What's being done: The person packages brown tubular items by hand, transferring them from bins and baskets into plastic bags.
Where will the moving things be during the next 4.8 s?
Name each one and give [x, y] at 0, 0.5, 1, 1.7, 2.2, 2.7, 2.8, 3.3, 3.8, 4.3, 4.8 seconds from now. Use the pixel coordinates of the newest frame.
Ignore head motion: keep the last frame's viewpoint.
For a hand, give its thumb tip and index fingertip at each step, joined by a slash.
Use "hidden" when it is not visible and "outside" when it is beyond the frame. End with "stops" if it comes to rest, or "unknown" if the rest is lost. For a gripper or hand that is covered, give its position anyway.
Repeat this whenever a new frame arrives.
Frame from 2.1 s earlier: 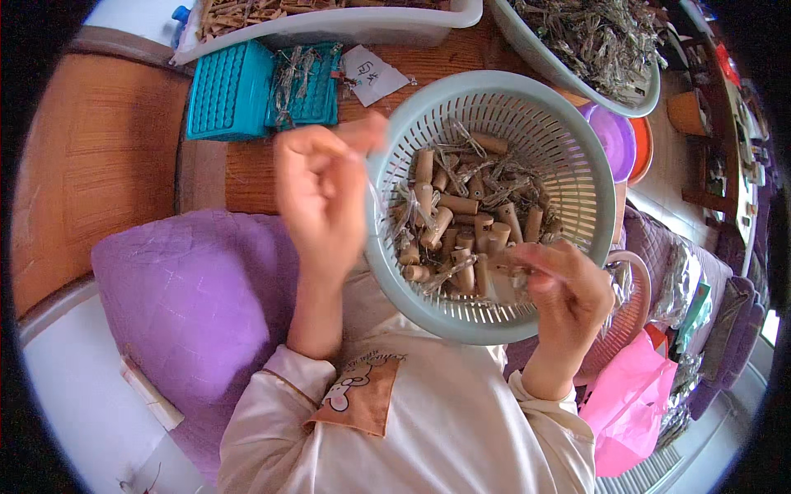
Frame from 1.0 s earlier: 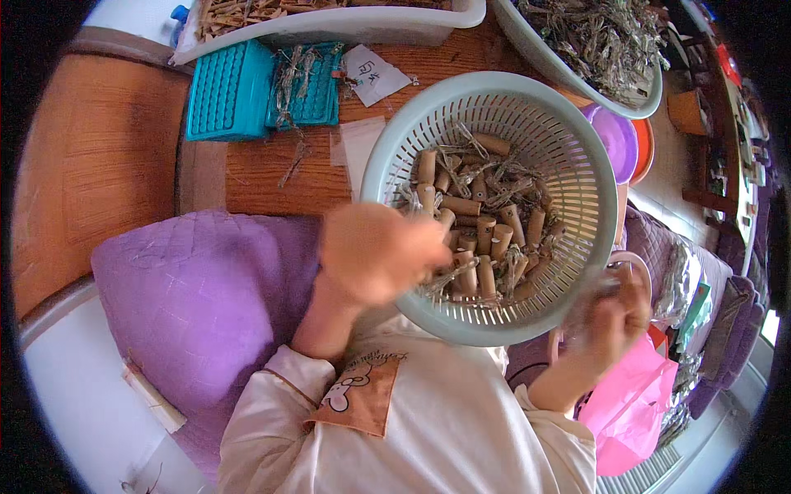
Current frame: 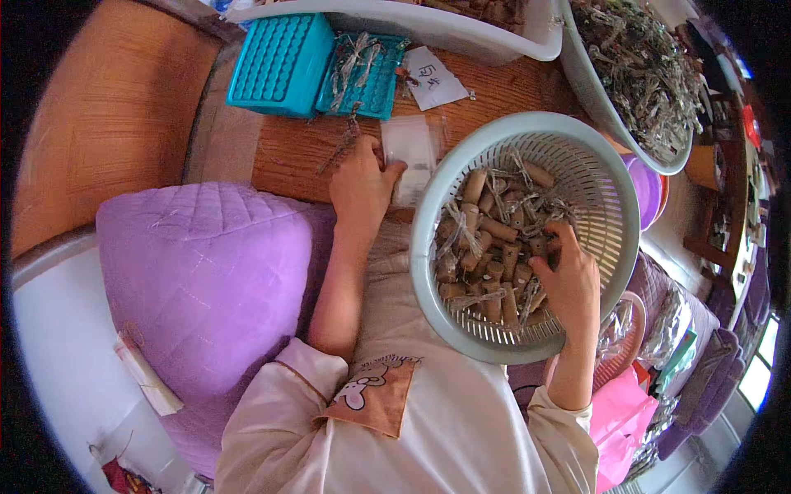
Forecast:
brown tube with strings: [552, 246] [648, 260] [614, 253] [591, 238] [546, 250] [615, 284] [602, 277] [549, 276] [520, 264] [543, 264] [551, 284]
small clear plastic bag: [402, 146] [373, 123] [390, 159] [565, 298] [547, 254] [547, 261] [541, 267] [536, 274] [534, 263] [549, 260] [557, 279]
left hand: [401, 167]/[376, 151] [372, 149]/[366, 145] [375, 159]/[365, 150] [537, 316]/[542, 279] [527, 273]/[522, 235] [514, 276]/[511, 225] [518, 284]/[519, 230] [526, 305]/[531, 250] [537, 281]/[539, 231] [545, 277]/[537, 219] [540, 264]/[551, 256]
right hand: [543, 260]/[556, 231] [655, 265]/[659, 230] [631, 256]/[628, 228] [598, 248]/[606, 218] [557, 265]/[557, 232] [616, 302]/[644, 286] [603, 293]/[629, 277] [564, 286]/[578, 265] [539, 310]/[560, 259] [571, 265]/[560, 249] [544, 285]/[555, 263]

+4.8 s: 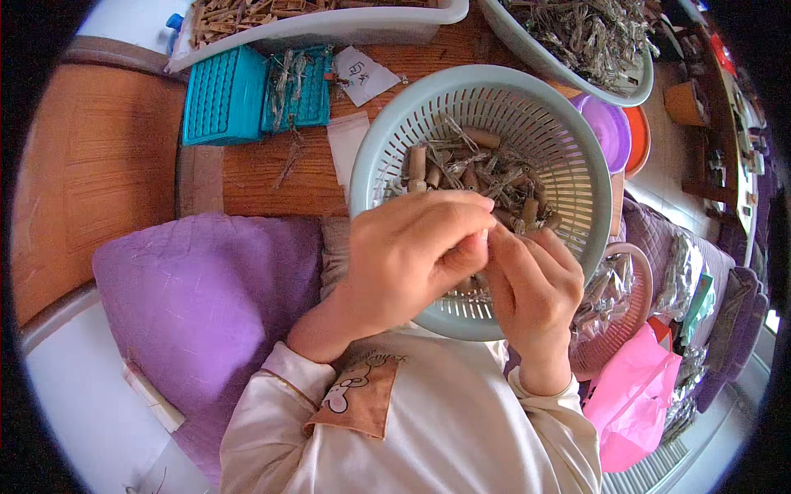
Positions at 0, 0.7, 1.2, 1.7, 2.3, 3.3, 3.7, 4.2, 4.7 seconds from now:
brown tube with strings: [494, 247] [511, 279] [557, 294] hidden hidden hidden hidden hidden hidden
small clear plastic bag: [500, 240] [517, 268] [557, 290] hidden hidden hidden hidden hidden hidden
brown tube with strings: hidden hidden hidden hidden [493, 240] [590, 219] [584, 217] [582, 214] [534, 199]
small clear plastic bag: hidden hidden hidden hidden [345, 155] [325, 169] [336, 157] [288, 131] [509, 253]
left hand: [476, 228]/[485, 215] [494, 231]/[489, 235] [436, 246]/[447, 240] [321, 143]/[315, 146] [332, 157]/[320, 156] [322, 166]/[317, 168] [323, 159]/[322, 165] [287, 150]/[304, 160] [469, 264]/[463, 244]
right hand: [495, 251]/[494, 222] [568, 249]/[539, 237] [575, 265]/[594, 290] [614, 243]/[621, 224] [496, 258]/[502, 231] [623, 205]/[594, 166] [615, 205]/[586, 171] [609, 198]/[580, 164] [568, 191]/[524, 164]

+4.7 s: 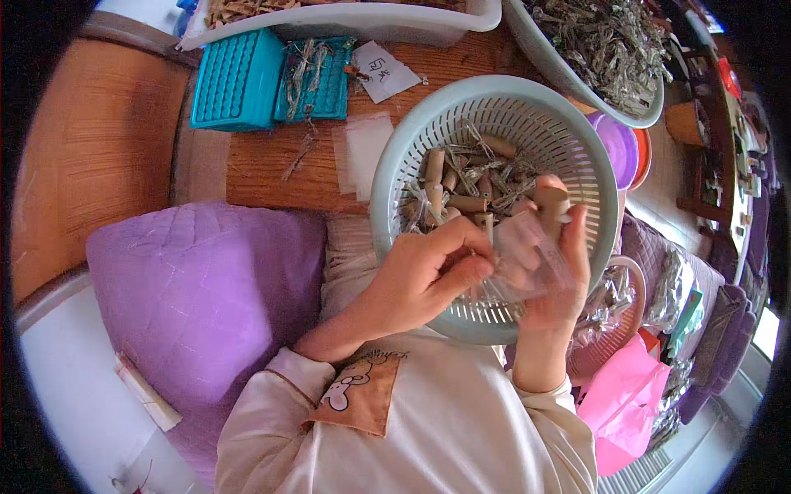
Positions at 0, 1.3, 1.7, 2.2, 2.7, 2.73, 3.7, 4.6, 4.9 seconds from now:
brown tube with strings: [552, 210] [561, 224] [564, 218] [514, 234] [490, 249] [485, 249] hidden [504, 272] [508, 308]
small clear plastic bag: [525, 259] [472, 201] [491, 214] [494, 231] [476, 252] [473, 252] hidden [509, 264] [520, 302]
left hand: [486, 268]/[481, 248] [453, 206]/[448, 193] [470, 252]/[457, 211] [482, 261]/[479, 212] [497, 267]/[490, 216] [497, 267]/[490, 215] [497, 257]/[497, 217] [483, 238]/[477, 232] [495, 251]/[487, 245]
right hand: [584, 205]/[546, 176] [560, 233]/[562, 210] [562, 238]/[582, 215] [530, 235]/[538, 222] [510, 232]/[524, 229] [505, 232]/[520, 226] [517, 245]/[514, 208] [541, 270]/[518, 236] [576, 285]/[533, 280]

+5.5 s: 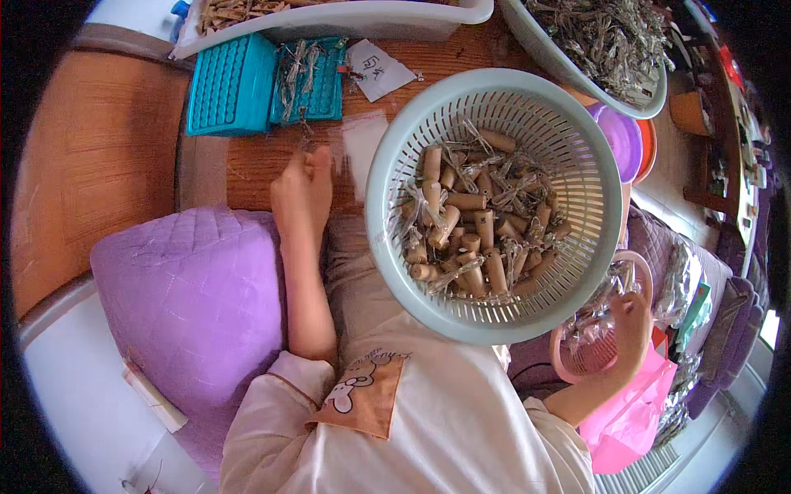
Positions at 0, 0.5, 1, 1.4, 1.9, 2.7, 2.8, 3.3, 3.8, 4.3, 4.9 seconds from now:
brown tube with strings: hidden hidden [499, 199] [631, 176] [597, 203] [526, 209] [524, 218] [604, 256] [594, 226] [535, 249] [482, 245]
small clear plastic bag: hidden hidden [318, 148] [317, 157] [471, 224] [531, 265] [524, 256] [515, 219] [516, 239] [513, 247] [497, 233]
left hand: [327, 152]/[312, 159] [337, 156]/[323, 155] [326, 165]/[324, 161] [347, 196]/[327, 156] [467, 279]/[464, 202] [502, 252]/[499, 237] [490, 246]/[492, 229] [480, 243]/[473, 195] [493, 272]/[492, 219] [504, 286]/[497, 231] [500, 264]/[488, 229]
right hand: [622, 299]/[629, 297] [495, 232]/[507, 216] [499, 216]/[505, 191] [656, 192]/[631, 152] [635, 200]/[602, 168] [551, 214]/[540, 178] [535, 230]/[529, 196] [621, 268]/[622, 223] [583, 238]/[604, 212] [538, 269]/[555, 236] [500, 282]/[521, 222]

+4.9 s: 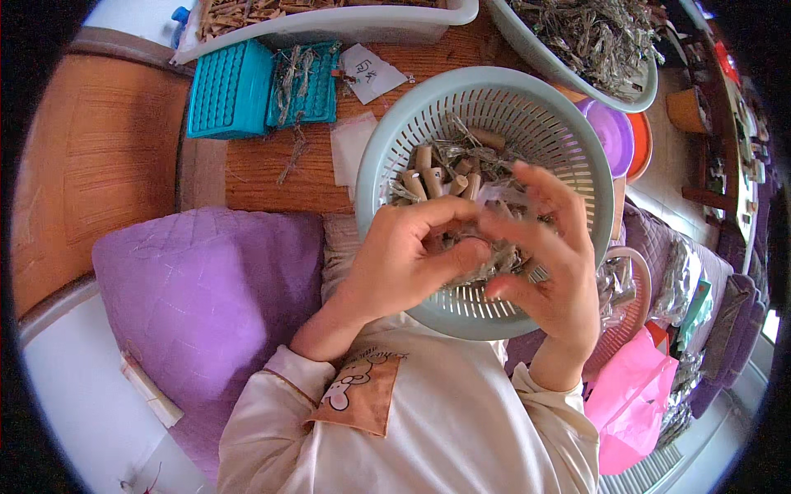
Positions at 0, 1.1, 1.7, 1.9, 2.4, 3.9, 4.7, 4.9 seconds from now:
brown tube with strings: [467, 237] hidden [500, 263] [500, 272] [569, 284] hidden hidden hidden
small clear plastic bag: [482, 225] hidden [505, 248] [507, 265] [567, 284] hidden hidden hidden
brown tube with strings: hidden hidden hidden hidden hidden [586, 209] [502, 238] [576, 231]
small clear plastic bag: hidden hidden hidden hidden hidden [303, 167] [498, 270] [472, 223]
left hand: [487, 256]/[476, 223] [467, 246]/[487, 230] [488, 248]/[470, 222] [481, 226]/[475, 227] [459, 221]/[456, 215] [327, 218]/[318, 171] [465, 268]/[466, 248] [459, 247]/[448, 230]
right hand: [485, 273]/[504, 211] [492, 255]/[493, 232] [538, 271]/[516, 232] [554, 253]/[523, 221] [600, 272]/[585, 276] [601, 219]/[578, 187] [515, 253]/[503, 219] [573, 249]/[576, 216]

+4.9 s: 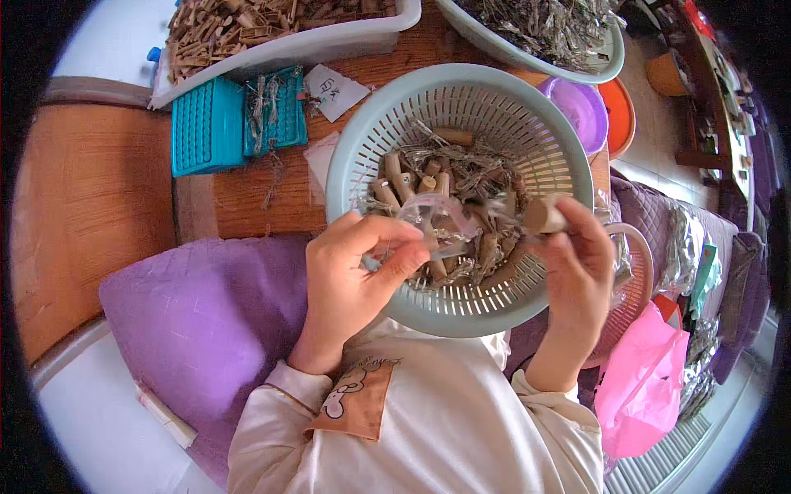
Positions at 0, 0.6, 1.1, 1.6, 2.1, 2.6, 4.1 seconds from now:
brown tube with strings: [546, 216] [532, 231] [497, 231] [441, 237] [452, 225] [462, 242] [591, 263]
small clear plastic bag: [435, 225] [463, 239] [472, 241] [457, 239] [461, 213] [467, 222] [595, 256]
left hand: [424, 250]/[411, 235] [448, 274]/[444, 223] [470, 274]/[464, 216] [466, 258]/[464, 213] [463, 250]/[458, 201] [435, 231]/[409, 175] [369, 203]/[364, 205]
right hand: [546, 236]/[545, 200] [537, 255]/[556, 213] [508, 251]/[511, 215] [480, 291]/[479, 228] [489, 216]/[472, 175] [485, 225]/[473, 203] [626, 247]/[614, 205]

